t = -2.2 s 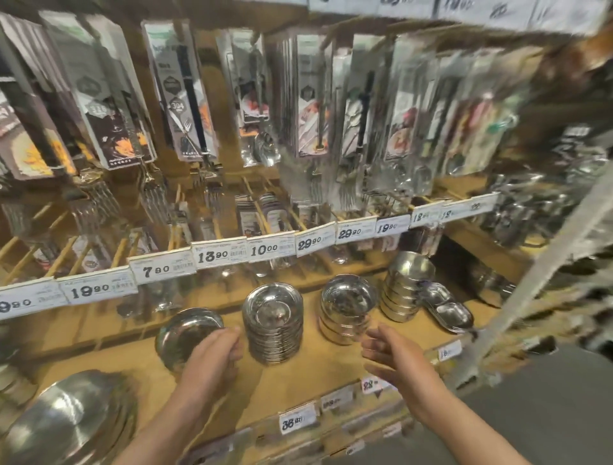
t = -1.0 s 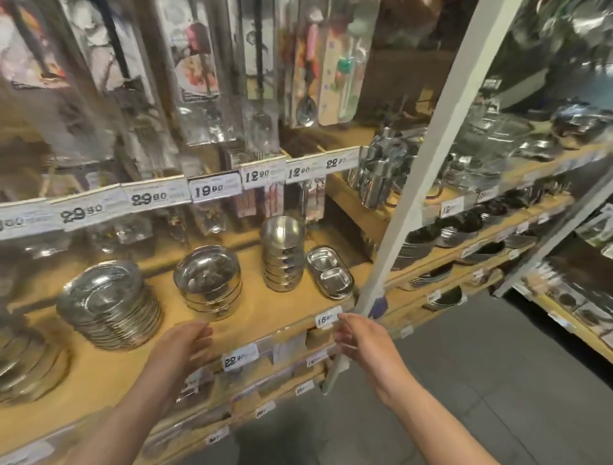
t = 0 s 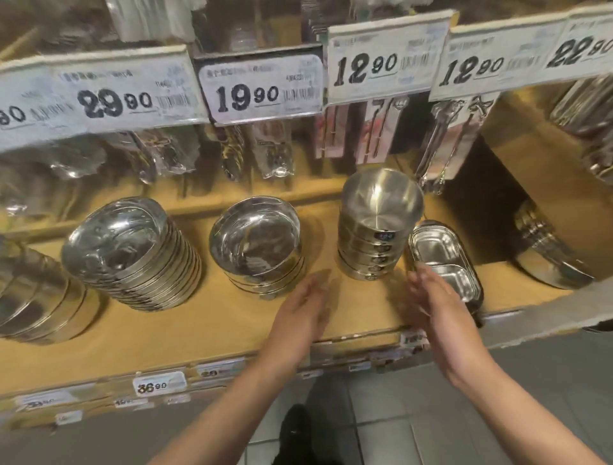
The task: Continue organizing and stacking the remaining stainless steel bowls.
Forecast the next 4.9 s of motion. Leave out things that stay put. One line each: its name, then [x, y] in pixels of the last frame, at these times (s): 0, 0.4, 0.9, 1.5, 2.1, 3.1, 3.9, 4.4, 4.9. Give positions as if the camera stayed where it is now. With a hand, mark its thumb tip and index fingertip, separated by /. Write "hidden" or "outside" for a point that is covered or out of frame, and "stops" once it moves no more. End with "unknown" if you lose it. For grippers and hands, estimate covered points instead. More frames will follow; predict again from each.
tall stack of small brushed steel bowls: [377, 222] [379, 221] [383, 243] [332, 300] [228, 329] [366, 255] [360, 250] stops
left hand: [324, 282]/[329, 270] [339, 228]/[332, 226] [340, 239]/[353, 231] [270, 310]/[293, 285] [153, 355]/[192, 323] [317, 256]/[331, 246] [185, 363]/[214, 353] outside outside
right hand: [419, 272]/[406, 259] [421, 223]/[395, 216] [415, 234]/[382, 234] [367, 296]/[337, 298] [265, 318]/[243, 312] [395, 254]/[372, 247] [326, 342]/[309, 346] [51, 401]/[35, 405] outside

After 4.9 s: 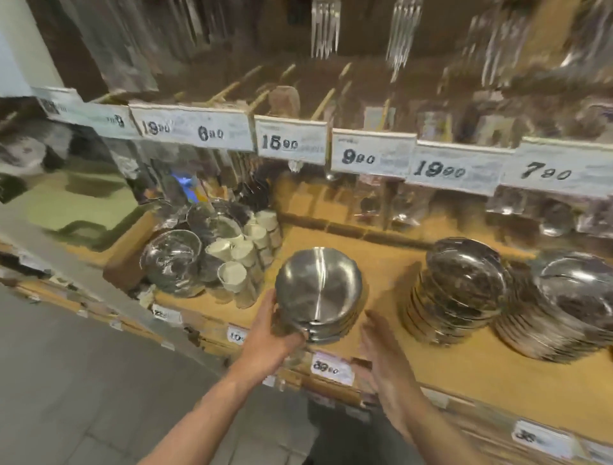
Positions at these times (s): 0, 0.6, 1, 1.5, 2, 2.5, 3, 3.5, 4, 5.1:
short stack of wide brushed steel bowls: [320, 293] [368, 248] [371, 243] stops
short stack of polished steel bowls: outside outside outside outside outside outside outside outside outside [335, 308]
left hand: [311, 339]/[294, 285] [351, 282]/[344, 242] [357, 276]/[340, 240] [478, 391]/[474, 361] outside outside outside outside outside [277, 275]/[310, 278]
right hand: [359, 320]/[361, 309] [387, 257]/[399, 244] [390, 264]/[402, 250] outside outside outside outside outside outside [397, 296]/[371, 282]

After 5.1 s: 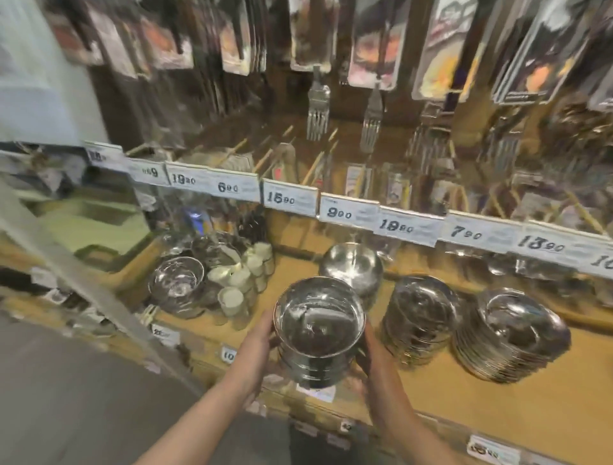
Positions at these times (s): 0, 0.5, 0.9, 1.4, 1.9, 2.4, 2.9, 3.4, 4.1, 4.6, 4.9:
short stack of polished steel bowls: [319, 329] [291, 310] [300, 304] [291, 282] [288, 288] stops
stack of many thin rimmed steel bowls: [510, 334] [510, 334] [510, 334] [510, 334] [510, 334] [510, 334] [510, 334] [518, 328] outside outside outside
left hand: [274, 300]/[300, 303] [251, 298]/[270, 295] [271, 324]/[262, 308] [264, 301]/[263, 290] [337, 352]/[347, 350] [517, 437]/[515, 427] [488, 362]/[472, 345] [486, 322]/[509, 320] [602, 337]/outside outside outside
right hand: [366, 319]/[348, 308] [321, 299]/[310, 295] [323, 317]/[321, 302] [311, 298]/[307, 292] [469, 411]/[452, 400] outside outside/[599, 414] [592, 338]/[547, 324] outside outside outside

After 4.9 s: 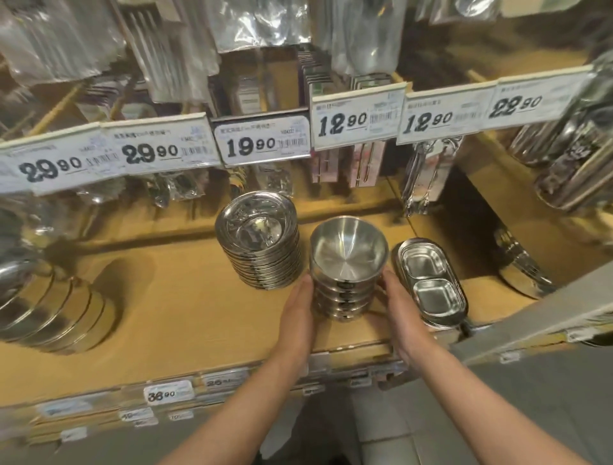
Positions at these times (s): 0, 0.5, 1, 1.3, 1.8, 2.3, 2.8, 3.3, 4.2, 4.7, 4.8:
tall stack of small brushed steel bowls: [347, 266] [322, 284] [202, 300] [156, 288] [143, 282] stops
stack of many thin rimmed steel bowls: [259, 239] [259, 239] [259, 239] [259, 239] [259, 239] [259, 239] [262, 237] [314, 231] [363, 226] stops
left hand: [313, 274]/[325, 271] [282, 295]/[301, 284] [165, 319]/[193, 309] [124, 304]/[149, 292] [110, 294]/[133, 281] [196, 345]/[211, 340] [221, 254]/[239, 243] [285, 240]/[295, 236] [331, 237]/[335, 234] [333, 237]/[334, 235] [326, 243]/[326, 240]
right hand: [379, 261]/[362, 254] [352, 280]/[329, 276] [234, 289]/[224, 282] [190, 280]/[178, 276] [179, 277]/[169, 269] [303, 301]/[292, 291] [293, 249]/[298, 239] [350, 240]/[345, 229] [398, 236]/[383, 228] [402, 230]/[385, 224] [407, 235]/[391, 229]

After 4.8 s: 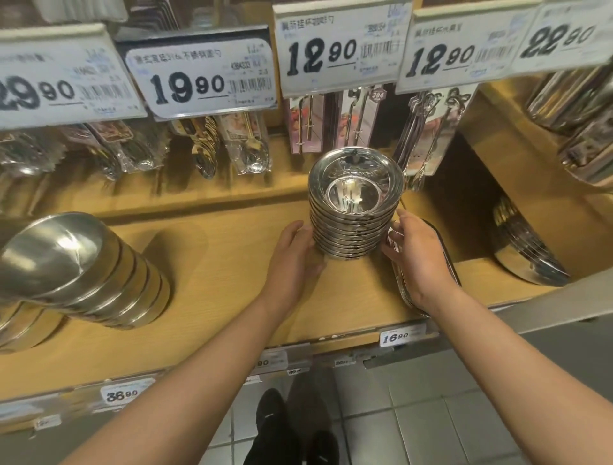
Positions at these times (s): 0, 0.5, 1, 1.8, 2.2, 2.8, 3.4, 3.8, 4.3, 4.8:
tall stack of small brushed steel bowls: [81, 271] [81, 271] [90, 268] [250, 212] [235, 206] [229, 213] stops
tall stack of polished steel bowls: outside outside outside outside outside outside outside outside [3, 260] [76, 229]
left hand: [308, 224]/[308, 220] [143, 339]/[152, 332] [46, 282]/[82, 276] [219, 230]/[236, 235] [209, 225]/[225, 227] [158, 261]/[172, 253] outside outside outside [26, 232]/[64, 232]
right hand: [400, 215]/[381, 208] [256, 267]/[247, 267] [143, 262]/[147, 250] [278, 223]/[268, 218] [266, 216]/[260, 212] [261, 266]/[265, 252] [74, 297]/[72, 297] outside/[20, 269] [41, 251]/[20, 251] [103, 222]/[110, 224]

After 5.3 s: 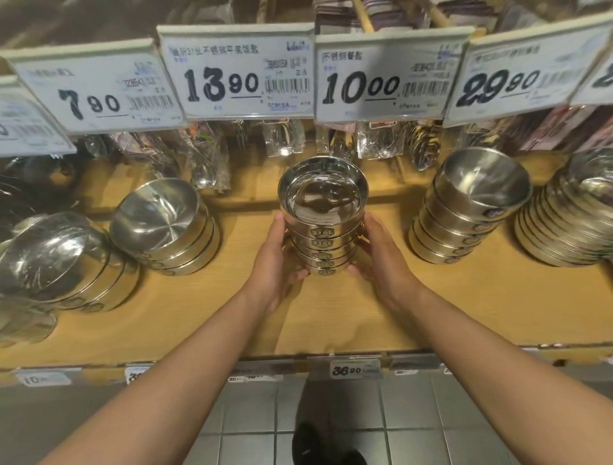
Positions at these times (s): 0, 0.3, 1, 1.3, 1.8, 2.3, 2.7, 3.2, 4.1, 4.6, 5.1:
short stack of wide brushed steel bowls: [166, 226] [166, 226] [166, 226] [159, 223] [189, 223] [198, 230] stops
short stack of polished steel bowls: [67, 262] [67, 262] [67, 262] [67, 262] [67, 262] [67, 262] [67, 262] [67, 262] [67, 262] [95, 237] [100, 227]
tall stack of polished steel bowls: [323, 214] [336, 215] stops
left hand: [282, 214]/[305, 216] [264, 229]/[280, 227] [110, 275]/[123, 261] [133, 252]/[127, 236] [154, 257]/[158, 239] [150, 232]/[175, 230] [152, 239]/[169, 232] [139, 262]/[151, 249] [10, 315]/[26, 297] [48, 269]/[55, 252] [50, 255]/[66, 236]
right hand: [361, 208]/[345, 209] [364, 238]/[352, 239] [238, 256]/[236, 245] [186, 214]/[198, 211] [221, 220]/[218, 214] [233, 225]/[235, 214] [235, 228]/[236, 217] [233, 251]/[237, 236] [133, 292]/[146, 279] [108, 243]/[115, 231] [107, 242]/[108, 239]

